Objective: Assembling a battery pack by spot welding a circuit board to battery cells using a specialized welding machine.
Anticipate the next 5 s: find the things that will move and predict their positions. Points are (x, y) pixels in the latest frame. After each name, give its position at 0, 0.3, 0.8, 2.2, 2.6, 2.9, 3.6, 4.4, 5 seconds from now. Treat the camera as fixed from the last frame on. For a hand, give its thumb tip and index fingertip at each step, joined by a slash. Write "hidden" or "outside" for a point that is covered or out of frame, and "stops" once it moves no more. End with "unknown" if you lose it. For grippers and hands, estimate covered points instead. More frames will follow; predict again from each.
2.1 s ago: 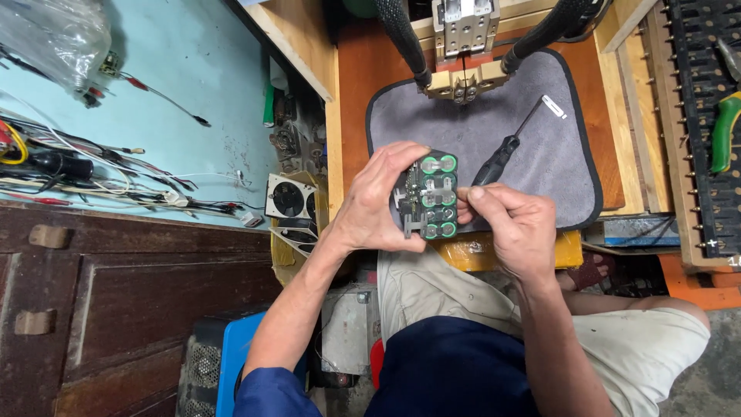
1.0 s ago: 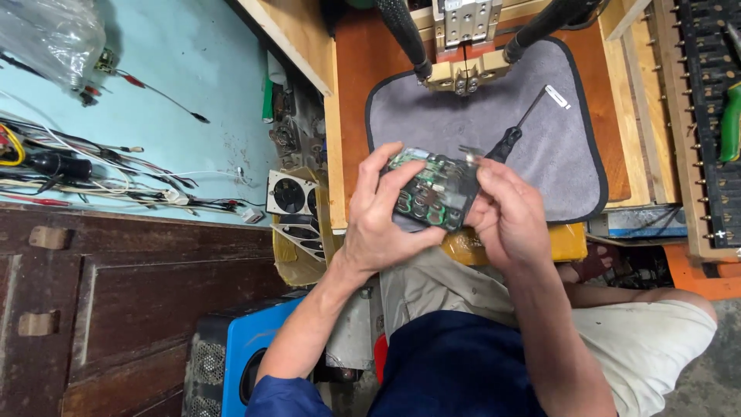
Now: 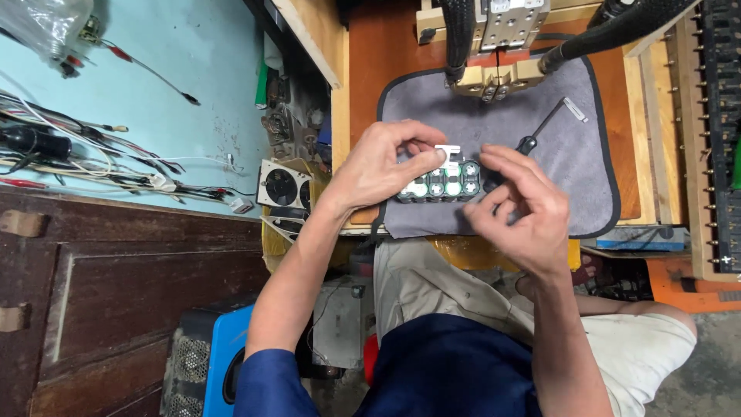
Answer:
grey cloth with black edging: (499, 145) (499, 145) (499, 145) (499, 145) (499, 145) (499, 145) (499, 145) (498, 158) (499, 160)
left hand: (442, 160)/(446, 143) (444, 139)/(450, 143) (442, 140)/(444, 145) (448, 167)/(451, 164) (455, 203)/(448, 177) (450, 203)/(445, 181) (421, 194)/(443, 185) (421, 188)/(432, 182) (428, 199)/(437, 184)
right hand: (466, 202)/(481, 161) (458, 198)/(481, 157) (466, 198)/(484, 157) (458, 194)/(476, 148) (455, 196)/(471, 158) (451, 196)/(464, 170) (444, 193)/(448, 172) (430, 208)/(450, 170) (432, 213)/(448, 178)

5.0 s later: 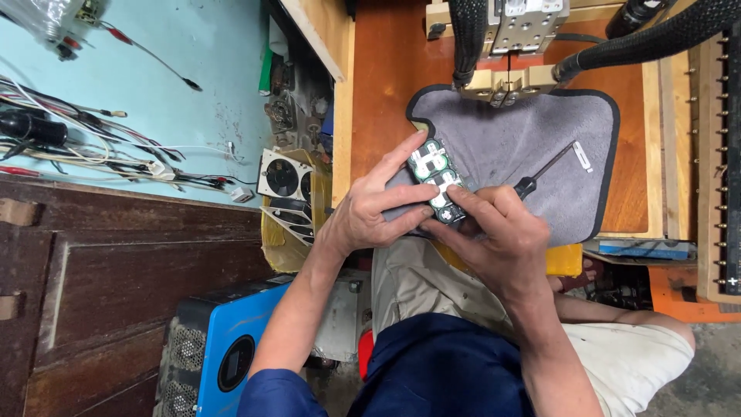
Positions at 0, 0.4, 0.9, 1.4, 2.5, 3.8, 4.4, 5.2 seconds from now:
battery pack with green cells and circuit board: (438, 181) (441, 183) (439, 182) (437, 181) (446, 177) (456, 179) (445, 177) (437, 176)
black-handled screwdriver: (527, 185) (527, 185) (527, 185) (527, 185) (512, 230) (679, 277) (587, 220) (435, 232)
grey cloth with black edging: (507, 164) (507, 164) (507, 164) (507, 164) (517, 168) (522, 163) stops
left hand: (429, 207)/(439, 193) (434, 214)/(442, 194) (447, 229)/(436, 199) (449, 224)/(432, 189) (437, 198)/(446, 173) (440, 200)/(433, 152) (451, 228)/(444, 189) (450, 220)/(433, 186)
right hand: (433, 220)/(452, 185) (448, 226)/(464, 191) (552, 186)/(518, 164) (546, 176)/(532, 165) (514, 187)/(502, 184) (611, 195)/(596, 188) (578, 169)/(580, 167) (468, 204)/(478, 215)

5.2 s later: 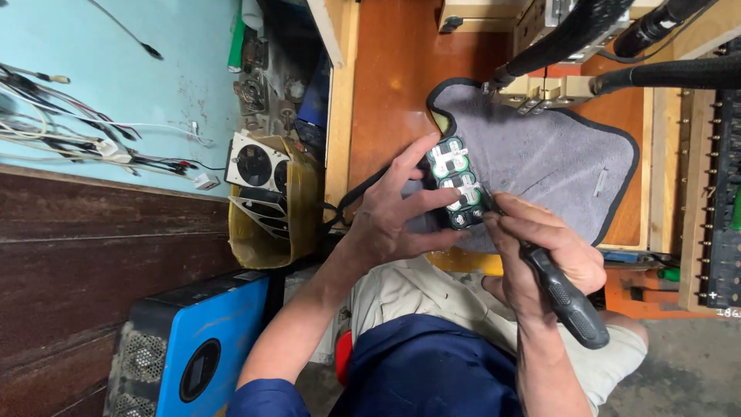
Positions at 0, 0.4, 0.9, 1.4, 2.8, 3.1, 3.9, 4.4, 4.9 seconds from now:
battery pack with green cells and circuit board: (456, 182) (452, 182) (448, 182) (448, 181) (448, 181) (454, 180) (489, 148) (501, 137) (496, 134)
black-handled screwdriver: (544, 271) (530, 265) (506, 269) (510, 269) (519, 269) (518, 270) (528, 237) (534, 215) (532, 214)
grey cloth with black edging: (524, 171) (524, 171) (524, 171) (524, 171) (524, 171) (524, 171) (550, 175) (557, 173) (556, 174)
left hand: (464, 229)/(454, 193) (462, 229)/(447, 199) (459, 225)/(446, 196) (458, 223)/(448, 194) (459, 222)/(442, 193) (460, 228)/(450, 191) (486, 197)/(487, 158) (492, 176)/(498, 133) (493, 173)/(501, 130)
right hand: (489, 214)/(500, 226) (476, 211)/(488, 224) (462, 228)/(468, 223) (464, 223)/(468, 226) (481, 227)/(476, 226) (482, 216)/(475, 226) (506, 179)/(502, 193) (513, 160)/(511, 166) (513, 158)/(511, 168)

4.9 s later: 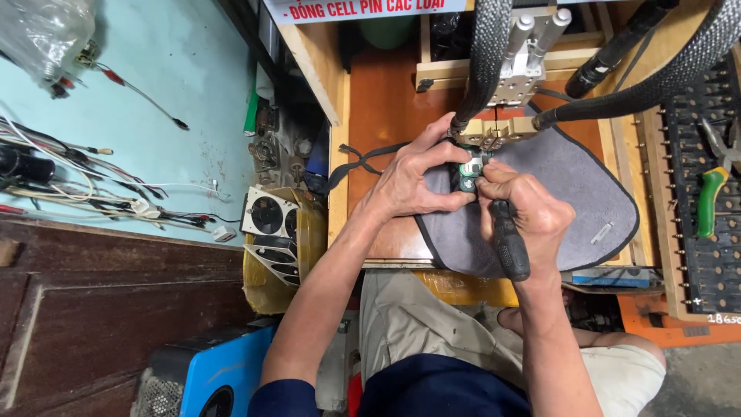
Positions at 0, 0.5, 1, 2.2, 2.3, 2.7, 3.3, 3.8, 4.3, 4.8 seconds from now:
black-handled screwdriver: (504, 228) (499, 227) (499, 225) (500, 224) (507, 223) (570, 259) (551, 260) (537, 248) (520, 251) (525, 252)
left hand: (470, 197)/(470, 160) (469, 195)/(470, 158) (465, 195)/(467, 157) (466, 194)/(469, 157) (466, 194)/(470, 156) (467, 201)/(463, 166) (469, 212)/(467, 181) stops
right hand: (481, 183)/(480, 190) (479, 180)/(476, 186) (477, 180)/(475, 186) (479, 179)/(477, 185) (481, 179)/(479, 183) (531, 196)/(542, 211) (501, 204)/(516, 212) (492, 198)/(499, 206) (488, 197)/(493, 212) (488, 201)/(492, 211)

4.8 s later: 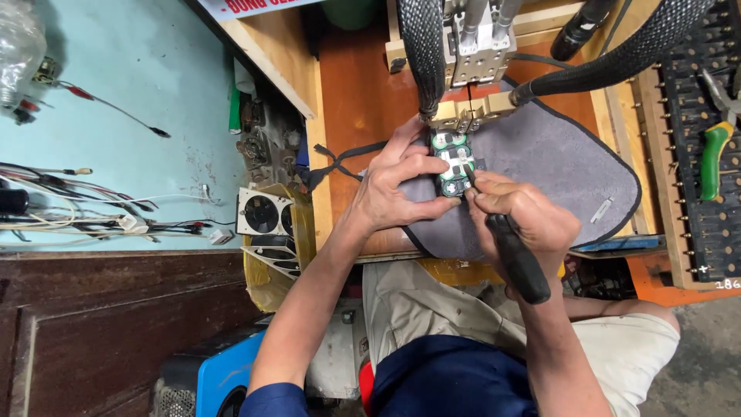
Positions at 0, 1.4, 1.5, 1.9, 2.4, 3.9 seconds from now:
battery pack with green cells and circuit board: (454, 161) (454, 162) (455, 161) (455, 160) (456, 160) (474, 145)
black-handled screwdriver: (509, 243) (498, 236) (497, 235) (495, 236) (499, 232) (505, 209)
left hand: (456, 201)/(446, 170) (455, 202)/(446, 168) (454, 200)/(445, 169) (455, 199)/(446, 167) (454, 203)/(431, 147) (461, 176)/(464, 119)
right hand: (466, 192)/(472, 202) (458, 189)/(459, 198) (458, 189)/(458, 196) (457, 186)/(457, 193) (460, 180)/(465, 197) (471, 164)/(481, 175)

